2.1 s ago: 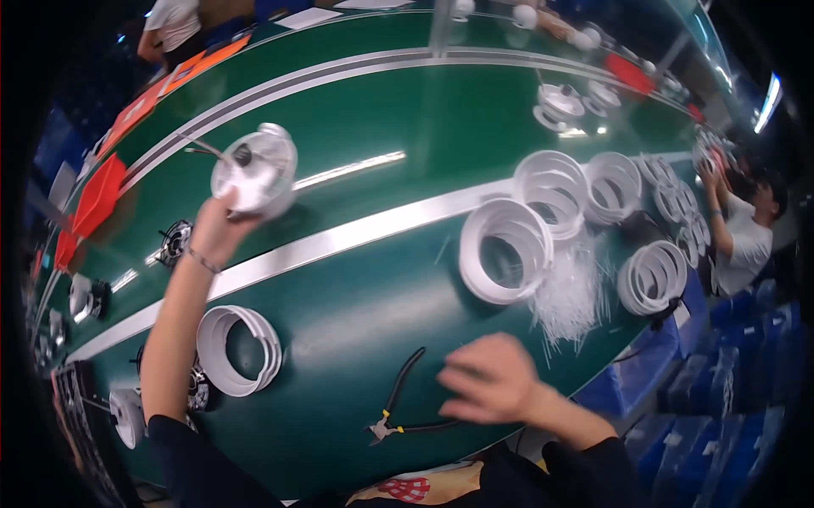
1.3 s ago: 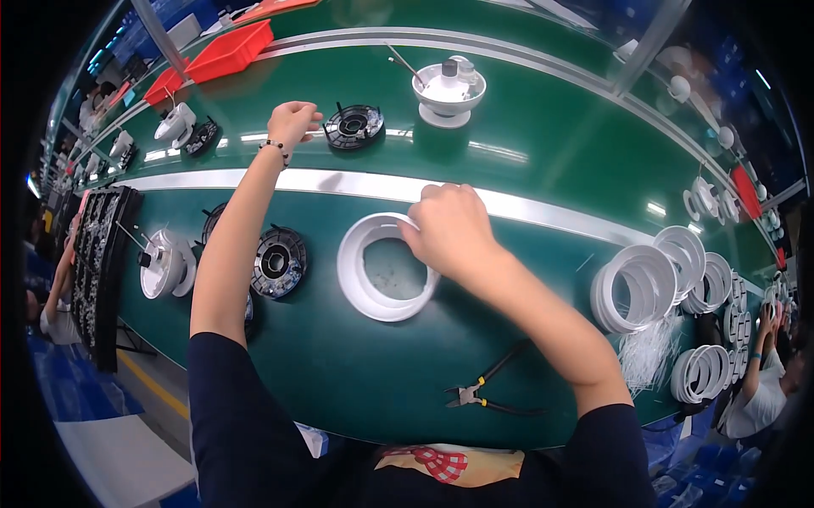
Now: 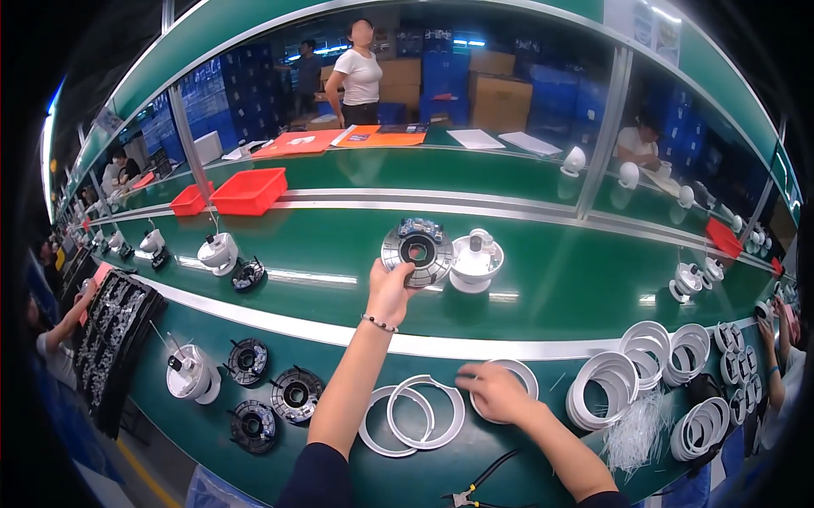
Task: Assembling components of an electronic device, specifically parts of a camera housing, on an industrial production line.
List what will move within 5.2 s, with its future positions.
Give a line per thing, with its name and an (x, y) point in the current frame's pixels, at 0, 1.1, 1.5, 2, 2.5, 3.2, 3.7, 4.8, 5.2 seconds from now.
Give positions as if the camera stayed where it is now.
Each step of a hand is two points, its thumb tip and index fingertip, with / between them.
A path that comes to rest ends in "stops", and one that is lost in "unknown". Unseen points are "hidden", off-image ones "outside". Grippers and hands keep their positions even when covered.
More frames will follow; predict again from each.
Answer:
black round camera faceplate: (417, 251) (457, 310) (463, 311) (458, 311) (457, 314) (456, 316) (455, 319) (473, 309) (461, 291)
white plastic housing ring: (505, 387) (484, 298) (469, 306) (465, 309) (459, 312) (456, 315) (454, 318) (473, 312) (462, 292)
left hand: (407, 265)/(403, 251) (452, 307)/(459, 292) (431, 295)/(464, 289) (424, 285)/(459, 285) (415, 282)/(464, 290) (417, 282)/(469, 289) (446, 313)/(460, 288) (455, 317)/(447, 303) (424, 292)/(431, 300)
right hand: (473, 397)/(465, 378) (461, 319)/(511, 268) (441, 340)/(499, 272) (447, 349)/(493, 270) (442, 353)/(488, 276) (438, 359)/(481, 278) (436, 354)/(481, 288) (515, 283)/(482, 290) (518, 265)/(490, 292)

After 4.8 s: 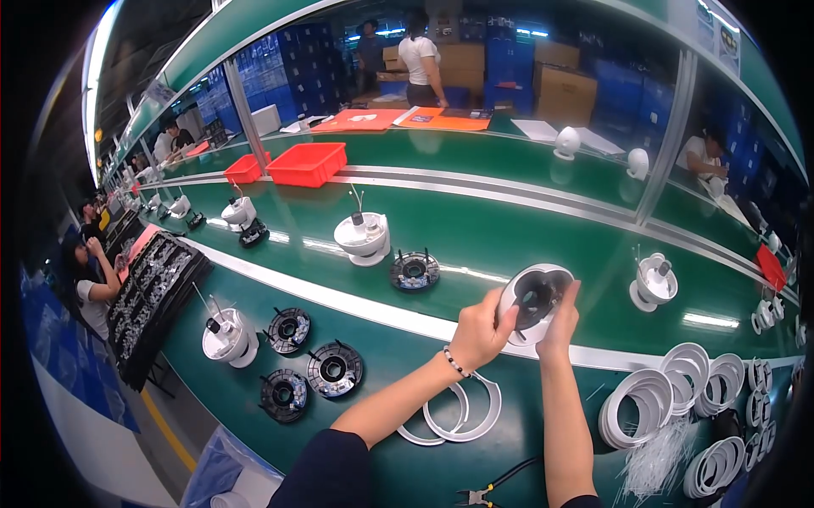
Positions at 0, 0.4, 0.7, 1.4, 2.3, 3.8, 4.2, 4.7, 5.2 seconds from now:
black round camera faceplate: (535, 300) (524, 279) (511, 295) (655, 306) stops
black round camera faceplate: (415, 271) (415, 271) (415, 271) (415, 271) (480, 288) (480, 289) (491, 302) (490, 306) (488, 321)
white plastic housing ring: (535, 304) (524, 280) (512, 293) (655, 306) stops
white plastic housing ring: (462, 405) (462, 405) (462, 405) (462, 405) (502, 394) (527, 292) (494, 305) (489, 309) (489, 322)
left hand: (515, 307)/(508, 291) (486, 276)/(491, 285) (482, 271)/(483, 285) (481, 239)/(471, 236) (464, 274)/(460, 269) (459, 277)/(496, 263) (455, 262)/(503, 274) (453, 262)/(503, 273) (453, 263)/(509, 281)
right hand: (580, 278)/(545, 282) (587, 259)/(554, 285) (567, 284)/(536, 291) (524, 437)/(542, 397) (516, 444)/(489, 367) (499, 313)/(549, 261) (466, 336)/(528, 266) (472, 337)/(530, 266) (478, 357)/(521, 267)

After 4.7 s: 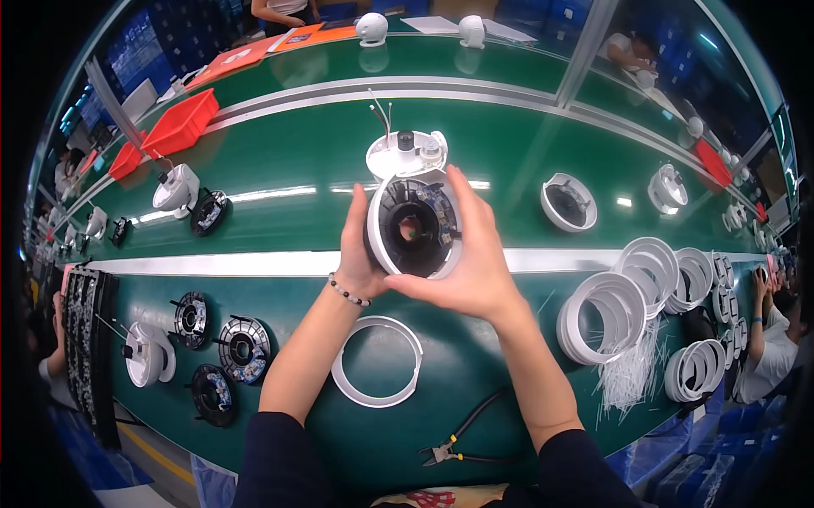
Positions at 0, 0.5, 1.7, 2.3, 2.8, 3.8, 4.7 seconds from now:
yellow and black cutting pliers: (455, 450) (455, 450) (465, 444) (592, 257) (519, 264) (489, 451) (403, 413)
white camera base with wires: (406, 155) (406, 155) (406, 155) (504, 293) (513, 300) (540, 296) (377, 121)
black round camera faceplate: (413, 226) (414, 242) (455, 193) stops
white plastic housing ring: (415, 226) (416, 241) (455, 193) stops
left hand: (353, 183)/(422, 183) (353, 184)/(431, 192) (406, 153)/(399, 126) (467, 279)/(466, 257) (480, 275)/(483, 266) (617, 226)/(665, 185) (355, 130)/(357, 123)
right hand: (398, 278)/(457, 169) (412, 301)/(445, 173) (506, 463)/(496, 424) (647, 305)/(636, 241) (581, 277)/(548, 238) (590, 434)/(566, 397) (457, 433)/(441, 391)

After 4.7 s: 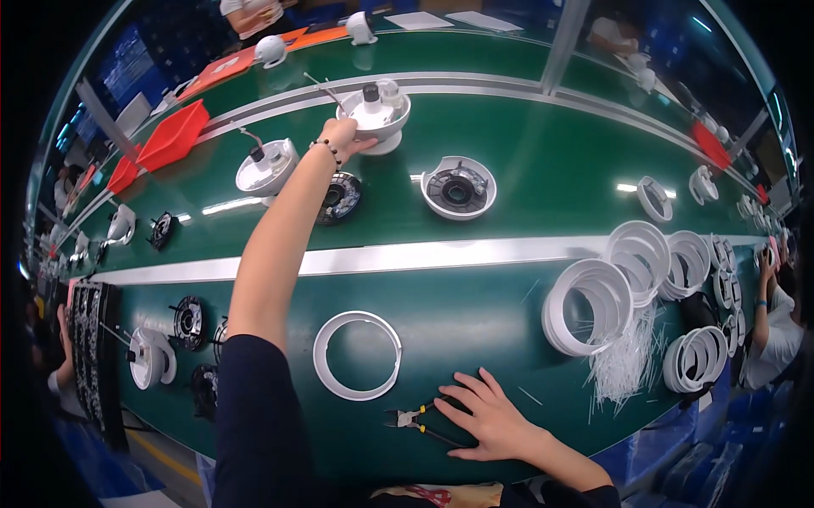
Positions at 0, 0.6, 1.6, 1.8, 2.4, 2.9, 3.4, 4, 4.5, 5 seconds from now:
white camera base with wires: (374, 117) (335, 133) stops
black round camera faceplate: (338, 197) (344, 193) (333, 217) (314, 216) (244, 237) (207, 260) (176, 272) (176, 278) (180, 289) (211, 280)
white plastic housing ring: (357, 356) (357, 356) (368, 317) (357, 313) (304, 222) (274, 242) (232, 254) (215, 265) (206, 282) (221, 277)
left hand: (356, 127)/(359, 120) (338, 194)/(337, 158) (334, 218)/(330, 197) (320, 215)/(314, 194) (268, 234)/(262, 213) (222, 239)/(274, 221) (205, 234)/(235, 219) (184, 230)/(235, 216) (197, 235)/(233, 230) (215, 245)/(245, 235)
right hand: (459, 446)/(443, 403) (365, 433)/(354, 371) (365, 382)/(362, 344) (344, 355)/(341, 270) (274, 258)/(332, 179) (248, 285)/(296, 187) (227, 301)/(229, 196) (229, 310)/(211, 205) (234, 329)/(197, 233) (239, 319)/(229, 237)

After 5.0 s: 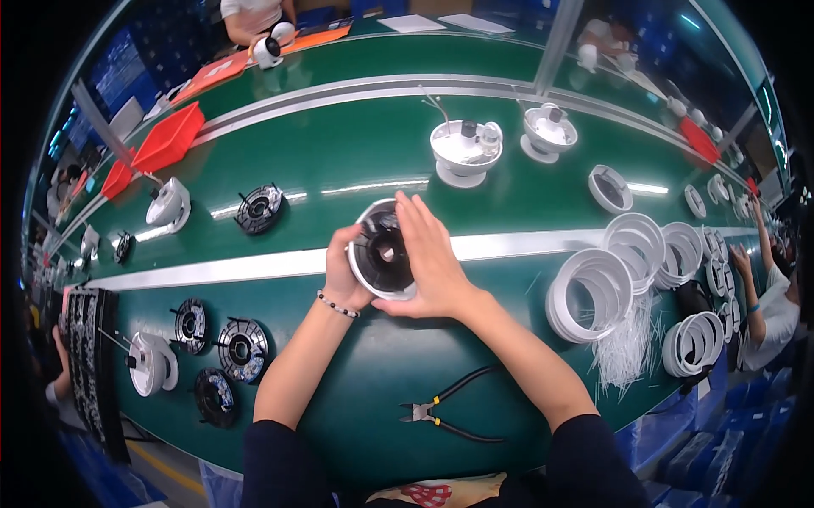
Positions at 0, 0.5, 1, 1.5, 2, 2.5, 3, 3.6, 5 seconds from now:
yellow and black cutting pliers: (435, 411) (435, 411) (529, 390) (435, 286) (420, 306) (492, 319) (395, 462) (412, 420) (391, 399)
white camera base with wires: (466, 150) (466, 150) (455, 163) (345, 342) (343, 349) (291, 353) (291, 353) (264, 276) (205, 182)
black round camera faceplate: (387, 251) (346, 176) stops
black round camera faceplate: (259, 208) (259, 208) (259, 208) (259, 208) (259, 208) (259, 208) (259, 208) (259, 208) (205, 241)
white plastic housing ring: (387, 250) (346, 176) stops
white plastic housing ring: (590, 293) (590, 293) (590, 293) (590, 293) (590, 293) (590, 293) (590, 293) (590, 293) (317, 316)
left hand: (351, 220)/(388, 212) (328, 151)/(329, 137) (426, 169)/(430, 155) (343, 326)/(356, 288) (347, 327)/(356, 317) (252, 280)/(252, 273) (348, 352)/(405, 352) (225, 266)/(250, 264) (212, 260)/(213, 238)
right hand: (383, 301)/(402, 207) (463, 459)/(444, 401) (540, 408)/(550, 370) (480, 296)/(451, 258) (453, 319)/(433, 278) (487, 373)/(475, 326) (393, 489)/(379, 461) (371, 451)/(353, 414) (242, 341)/(241, 337)

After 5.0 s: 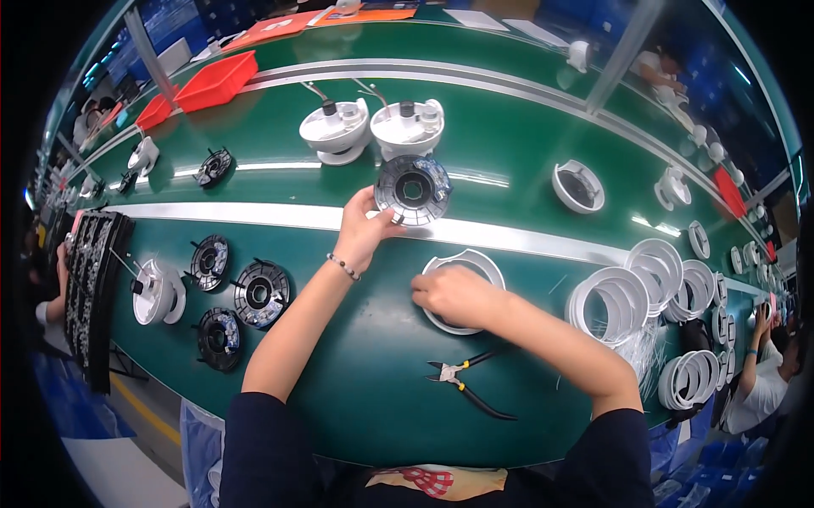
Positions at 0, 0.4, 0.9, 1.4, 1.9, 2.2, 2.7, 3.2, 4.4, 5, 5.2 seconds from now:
yellow and black cutting pliers: (462, 375) (462, 375) (462, 375) (462, 375) (462, 375) (462, 375) (462, 375) (462, 375) (467, 266) (412, 270) (412, 272)
white camera base with wires: (336, 130) (336, 130) (336, 130) (336, 130) (336, 130) (336, 130) (336, 130) (336, 130) (282, 264) (250, 266) (245, 261)
black round camera faceplate: (412, 190) (396, 199) (396, 232) (340, 251) (317, 250) (309, 252) (289, 223) (292, 161) (276, 154) stops
white plastic housing ring: (463, 290) (452, 289) (421, 235) (355, 251) (334, 251) (324, 253) (298, 224) (295, 162) (276, 154) stops
left hand: (394, 212)/(392, 190) (376, 226)/(370, 203) (369, 239)/(377, 217) (309, 210)/(360, 210) unknown
right hand: (433, 301)/(428, 297) (447, 329)/(466, 241) (401, 278)/(446, 185) (338, 299)/(355, 193) (305, 293)/(350, 203) (302, 298)/(333, 200) (268, 290)/(304, 193) (341, 413)/(357, 343) (341, 262)/(337, 196) (291, 246)/(284, 207) (289, 248)/(285, 214)

